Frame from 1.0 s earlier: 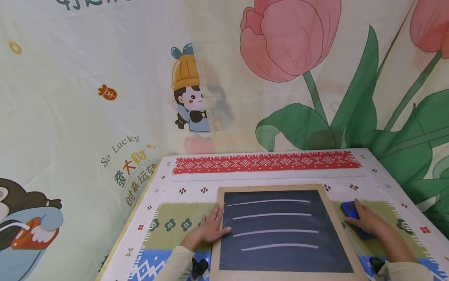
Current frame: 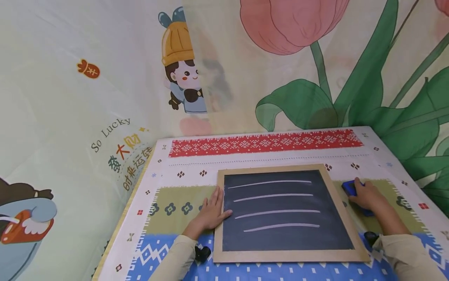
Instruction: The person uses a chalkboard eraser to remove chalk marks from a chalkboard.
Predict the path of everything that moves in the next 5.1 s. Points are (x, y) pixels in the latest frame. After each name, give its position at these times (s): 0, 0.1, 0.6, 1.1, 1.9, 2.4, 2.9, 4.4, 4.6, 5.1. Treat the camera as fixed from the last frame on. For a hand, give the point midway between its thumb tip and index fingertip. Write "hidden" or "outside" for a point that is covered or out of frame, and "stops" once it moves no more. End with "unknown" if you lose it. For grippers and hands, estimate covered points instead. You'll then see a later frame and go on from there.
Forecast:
blue chalkboard eraser: (358, 196) (357, 194) (334, 181) (319, 180) (296, 179) (293, 179) (285, 180) (269, 181) (265, 182) (264, 183)
right hand: (356, 190) (355, 187) (328, 180) (315, 182) (292, 182) (289, 182) (282, 182) (266, 183) (262, 184) (261, 184)

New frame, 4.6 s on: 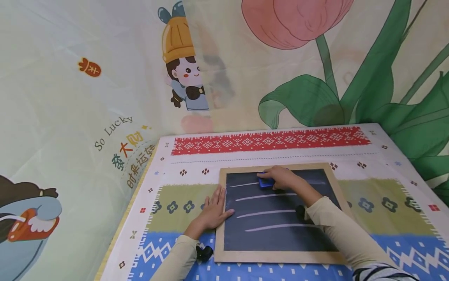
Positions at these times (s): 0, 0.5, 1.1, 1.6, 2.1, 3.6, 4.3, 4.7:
blue chalkboard eraser: (267, 181) (266, 182) (261, 183) (253, 184) (245, 185) (234, 187) (236, 185) (248, 184)
right hand: (264, 183) (263, 183) (257, 184) (250, 184) (241, 186) (230, 189) (233, 189) (245, 186)

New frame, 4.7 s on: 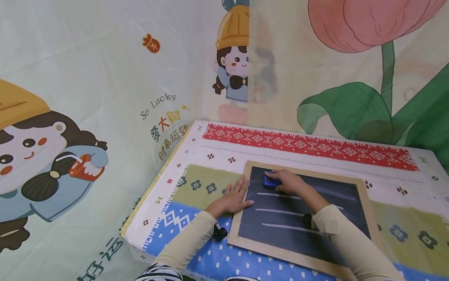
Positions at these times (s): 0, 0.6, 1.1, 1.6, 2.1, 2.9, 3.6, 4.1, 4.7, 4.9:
blue chalkboard eraser: (273, 180) (301, 182) (329, 185) (336, 186) (338, 186) (337, 197) (323, 194) (297, 189) (279, 187) (274, 187)
right hand: (269, 182) (297, 183) (324, 186) (331, 186) (333, 186) (332, 198) (318, 195) (293, 190) (275, 188) (270, 187)

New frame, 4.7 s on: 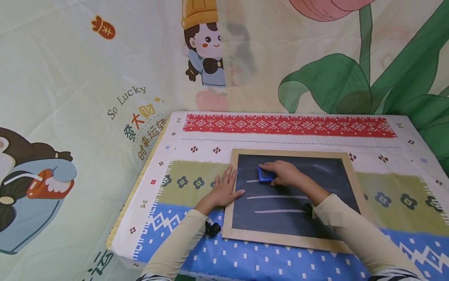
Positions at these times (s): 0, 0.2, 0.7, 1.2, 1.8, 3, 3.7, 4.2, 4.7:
blue chalkboard eraser: (268, 174) (263, 175) (253, 176) (245, 176) (246, 176) (278, 175) (320, 176) (329, 176) (332, 182)
right hand: (264, 176) (259, 176) (248, 177) (241, 177) (242, 176) (274, 176) (315, 177) (324, 176) (326, 182)

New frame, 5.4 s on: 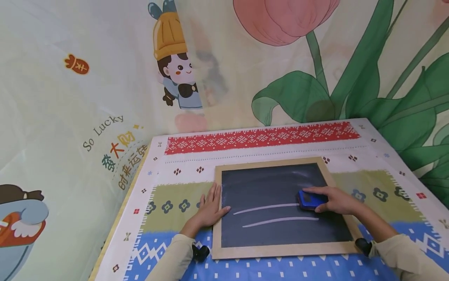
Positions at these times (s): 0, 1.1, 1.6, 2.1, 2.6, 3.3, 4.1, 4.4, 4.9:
blue chalkboard eraser: (313, 201) (276, 209) (257, 213) (237, 215) (231, 218) (234, 210) (290, 190) (309, 187) (310, 188)
right hand: (307, 202) (271, 213) (252, 216) (233, 220) (225, 220) (227, 212) (286, 190) (306, 188) (306, 189)

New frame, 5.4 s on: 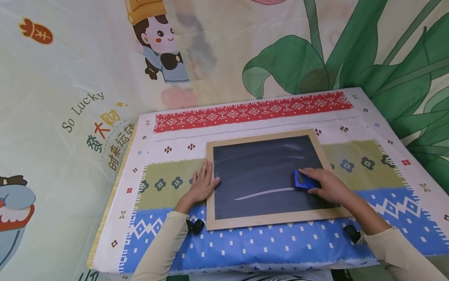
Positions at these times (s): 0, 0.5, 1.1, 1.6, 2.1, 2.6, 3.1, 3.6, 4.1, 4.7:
blue chalkboard eraser: (306, 180) (307, 186) (278, 186) (245, 191) (228, 195) (224, 196) (227, 196) (259, 189) (289, 184) (308, 183)
right hand: (303, 181) (304, 187) (273, 187) (240, 192) (222, 196) (219, 197) (222, 197) (254, 190) (285, 185) (304, 184)

